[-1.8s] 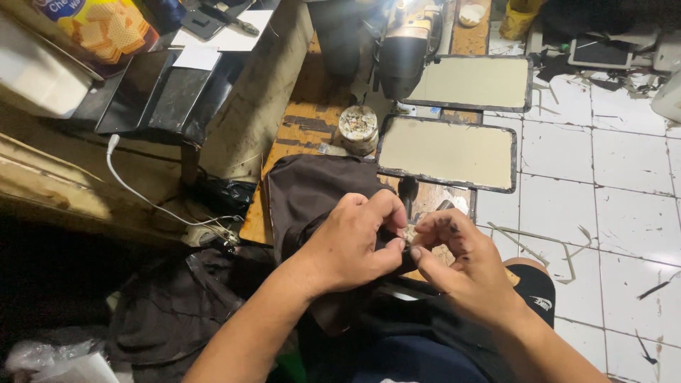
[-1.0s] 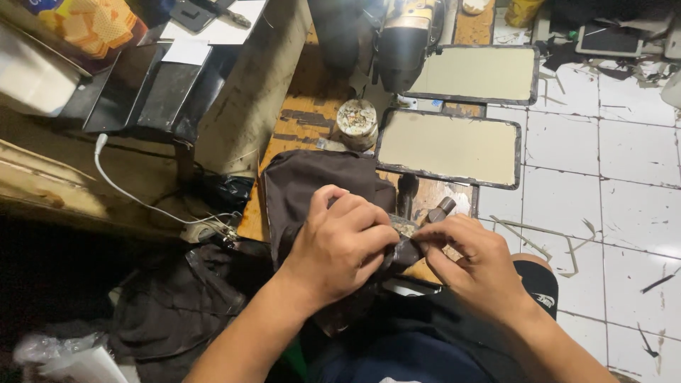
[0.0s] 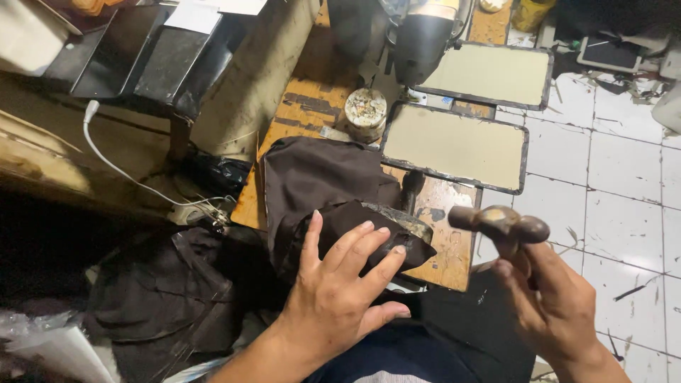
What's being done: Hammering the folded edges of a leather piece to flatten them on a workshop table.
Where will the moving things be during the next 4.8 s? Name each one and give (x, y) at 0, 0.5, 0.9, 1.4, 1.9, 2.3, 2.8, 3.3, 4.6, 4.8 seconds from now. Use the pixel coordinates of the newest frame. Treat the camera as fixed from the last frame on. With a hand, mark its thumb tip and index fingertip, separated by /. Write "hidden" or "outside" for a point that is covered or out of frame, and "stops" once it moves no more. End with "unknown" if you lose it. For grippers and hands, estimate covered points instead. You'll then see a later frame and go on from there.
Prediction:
dark brown leather piece: (330, 197) (326, 197) (329, 195) (332, 201) (354, 190) (362, 195) (352, 196) (309, 237) (342, 198) (343, 230)
ball-peen hammer with wooden handle: (509, 243) (442, 244) (442, 251) (440, 240) (459, 235) (454, 225) (464, 236) stops
left hand: (409, 311)/(400, 253) (405, 308)/(396, 252) (407, 306)/(392, 260) (409, 301)/(395, 259) (371, 265)/(376, 259) (346, 239)/(338, 230) (344, 249)/(342, 239) (258, 282)/(251, 258) (332, 121)/(330, 95) (371, 191)/(381, 175)
right hand: (498, 269)/(510, 227) (457, 269)/(453, 234) (456, 276)/(452, 243) (451, 269)/(454, 229) (472, 259)/(469, 230) (457, 242)/(452, 223) (411, 281)/(424, 248) (335, 320)/(336, 284) (386, 271)/(393, 288) (384, 272)/(387, 285)

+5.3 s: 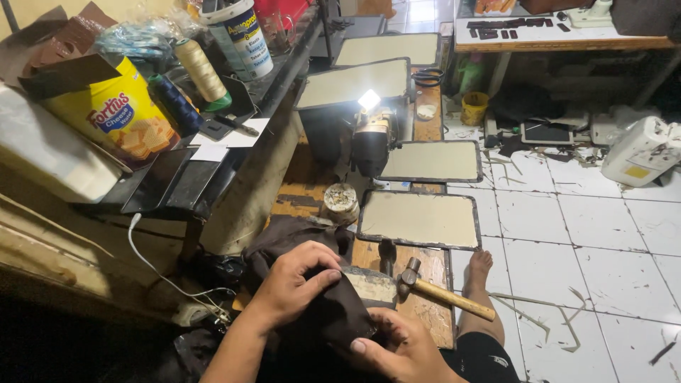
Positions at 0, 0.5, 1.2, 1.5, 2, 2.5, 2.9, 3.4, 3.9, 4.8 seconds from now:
dark brown leather piece: (319, 298) (309, 284) (326, 287) (295, 273) (284, 272) (285, 268) (288, 266) (287, 265) (289, 263) (299, 254)
left hand: (337, 273)/(337, 274) (304, 257)/(306, 258) (329, 236)/(326, 227) (362, 306)/(351, 281) (369, 305)/(354, 270) (371, 304)/(354, 268) (375, 301)/(355, 268) (374, 302)/(355, 267) (353, 307)/(353, 254) (346, 296)/(346, 292)
right hand: (358, 339)/(353, 321) (358, 344)/(363, 338) (381, 327)/(386, 335) (383, 330)/(387, 336) (398, 310)/(397, 303) (367, 285)/(364, 275) (366, 289)/(363, 279) (379, 291)/(379, 282) (371, 322)/(369, 303) (377, 308)/(374, 304)

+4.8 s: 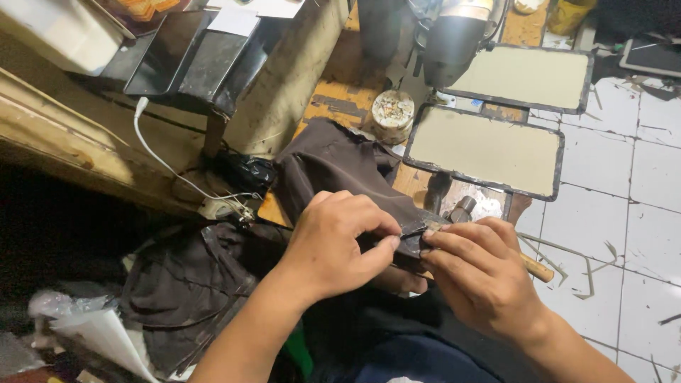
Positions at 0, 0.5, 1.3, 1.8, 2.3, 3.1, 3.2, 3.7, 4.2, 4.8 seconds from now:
dark brown leather piece: (340, 181) (346, 176) (336, 172) (329, 168) (330, 166) (324, 166) stops
left hand: (395, 242)/(395, 237) (390, 234)/(392, 239) (390, 235)/(389, 242) (409, 222)/(410, 226) (410, 220)/(408, 227) (424, 226)/(412, 227) (424, 227)/(412, 227) (419, 228)/(409, 225) (426, 228)/(408, 226) (418, 223)/(409, 225)
right hand: (431, 263)/(428, 257) (434, 267)/(430, 260) (428, 239)/(425, 235) (425, 248)/(427, 240) (419, 302)/(443, 302) (403, 301)/(436, 300) (403, 301)/(434, 299) (399, 304)/(432, 304) (394, 307)/(434, 308) (401, 302)/(429, 301)

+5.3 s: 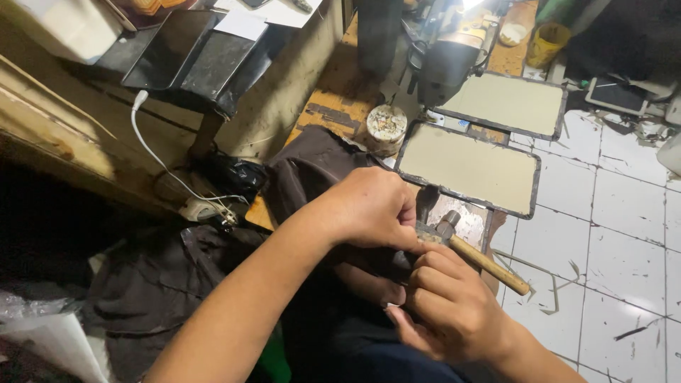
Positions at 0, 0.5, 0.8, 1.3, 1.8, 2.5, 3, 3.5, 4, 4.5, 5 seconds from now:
dark brown leather piece: (319, 176) (321, 174) (326, 175) (332, 175) (329, 174) (329, 180) (352, 192) (371, 183) (369, 165) (390, 131) (384, 136)
left hand: (418, 241)/(400, 234) (403, 229)/(404, 232) (411, 239)/(413, 223) (407, 237)/(409, 224) (403, 230)/(400, 216) (397, 223)/(401, 212) (407, 244)/(407, 231) (397, 238)/(402, 232) (394, 194)/(393, 205) (405, 176)/(409, 179) (436, 184)/(443, 178)
right hand: (389, 310)/(418, 309) (388, 310)/(418, 312) (389, 312)/(426, 316) (386, 311)/(425, 315) (389, 315)/(425, 316) (384, 315)/(418, 314) (445, 334)/(474, 340) (561, 269)/(566, 279) (624, 170)/(628, 181) (590, 163)/(594, 164) (469, 253)/(472, 243)

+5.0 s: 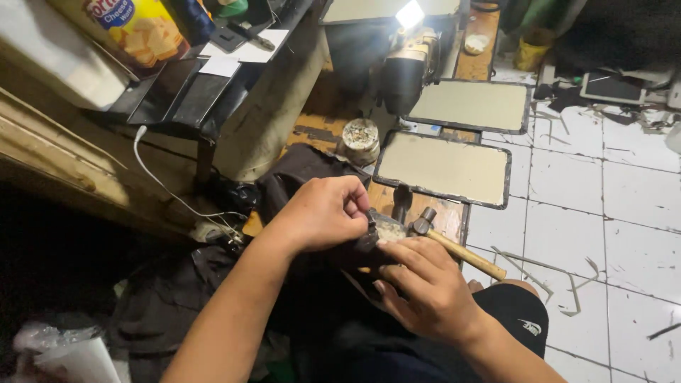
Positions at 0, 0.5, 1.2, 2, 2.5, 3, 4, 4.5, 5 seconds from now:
dark brown leather piece: (303, 186) (267, 223) (269, 232) (275, 226) (281, 224) (288, 214) (294, 219) (289, 221) (276, 227)
left hand: (355, 222)/(363, 216) (339, 255)/(345, 246) (342, 255)/(345, 248) (336, 265)/(340, 252) (360, 277)/(363, 244) (342, 268)/(355, 244) (336, 286)/(344, 272) (327, 277)/(330, 267) (322, 284)/(320, 279)
right hand: (379, 280)/(382, 272) (338, 303)/(354, 302) (345, 293)/(359, 299) (344, 311)/(359, 311) (339, 319)/(357, 311) (336, 316)/(362, 310) (345, 313)/(366, 300) (359, 289)/(358, 274) (345, 279)/(337, 265)

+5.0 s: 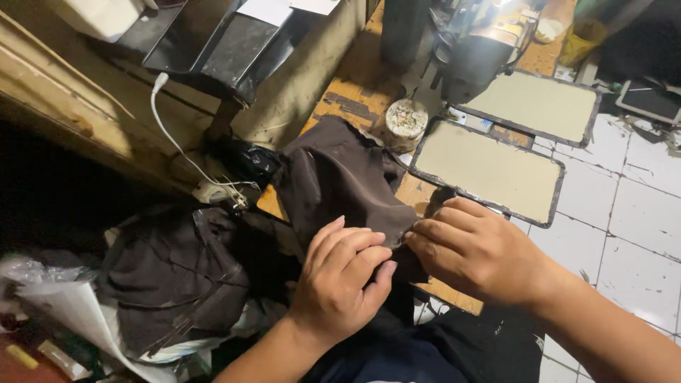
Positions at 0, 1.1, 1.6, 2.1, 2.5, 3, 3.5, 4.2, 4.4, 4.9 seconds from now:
dark brown leather piece: (340, 186) (356, 176) (355, 175) (358, 173) (357, 172) (347, 170) (357, 173) (368, 172) (364, 172) (359, 173)
left hand: (389, 259)/(389, 254) (385, 240)/(383, 239) (399, 250)/(397, 239) (395, 239)/(388, 236) (395, 239)/(391, 237) (394, 237)/(391, 235) (405, 255)/(410, 232) (400, 240)/(409, 223) (408, 248)/(413, 223) (404, 245)/(417, 241)
right hand: (420, 259)/(408, 240) (422, 276)/(414, 265) (426, 273)/(417, 267) (431, 276)/(420, 266) (423, 262)/(420, 253) (413, 258)/(409, 248) (415, 265)/(418, 259) (418, 272)/(420, 256) (418, 274)/(417, 255) (422, 280)/(424, 262)

